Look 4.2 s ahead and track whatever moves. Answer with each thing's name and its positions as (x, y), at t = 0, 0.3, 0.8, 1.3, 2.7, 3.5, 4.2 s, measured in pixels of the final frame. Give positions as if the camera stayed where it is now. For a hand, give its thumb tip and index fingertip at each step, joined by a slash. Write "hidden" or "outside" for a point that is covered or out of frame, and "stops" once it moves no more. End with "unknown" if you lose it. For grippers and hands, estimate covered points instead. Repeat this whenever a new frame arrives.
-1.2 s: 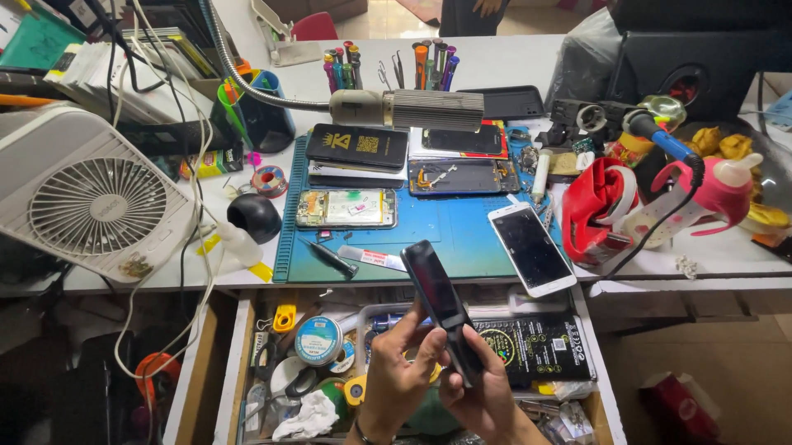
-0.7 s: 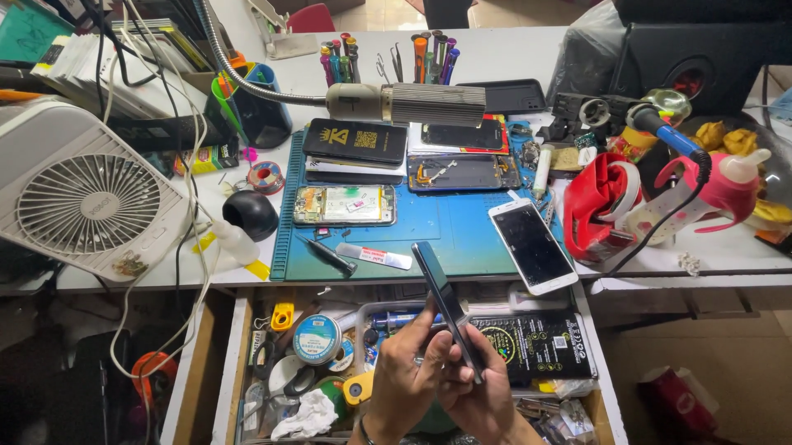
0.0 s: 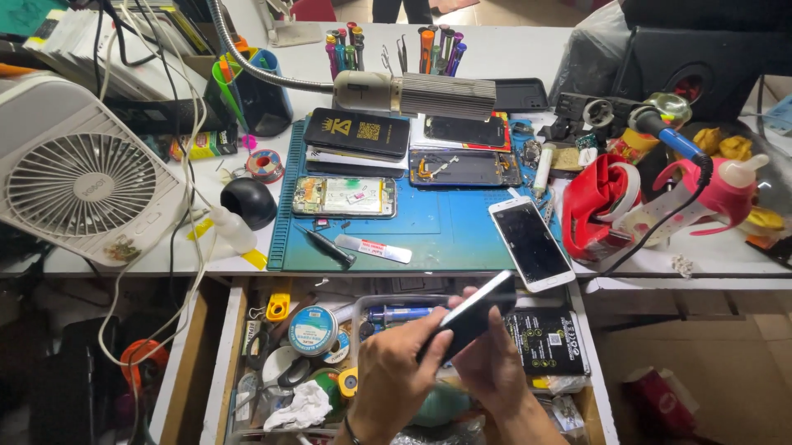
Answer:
black smartphone with blue edge: (468, 318) (483, 321) (479, 324) (456, 365) (481, 335) (471, 342) (461, 349)
small SIM card tray: (355, 198) (355, 198) (355, 198) (355, 198) hidden (452, 308) (452, 307)
left hand: (448, 334)/(448, 305) (464, 342)/(462, 321) (453, 338)/(451, 320) (455, 343)/(415, 380) (361, 193)/(348, 189) (444, 309)/(442, 310) (432, 312)/(436, 306)
right hand: (494, 311)/(468, 292) (498, 324)/(485, 313) (490, 321)/(472, 315) (463, 334)/(455, 328) (486, 294)/(470, 304) (473, 309)/(461, 295) (465, 306)/(451, 314)

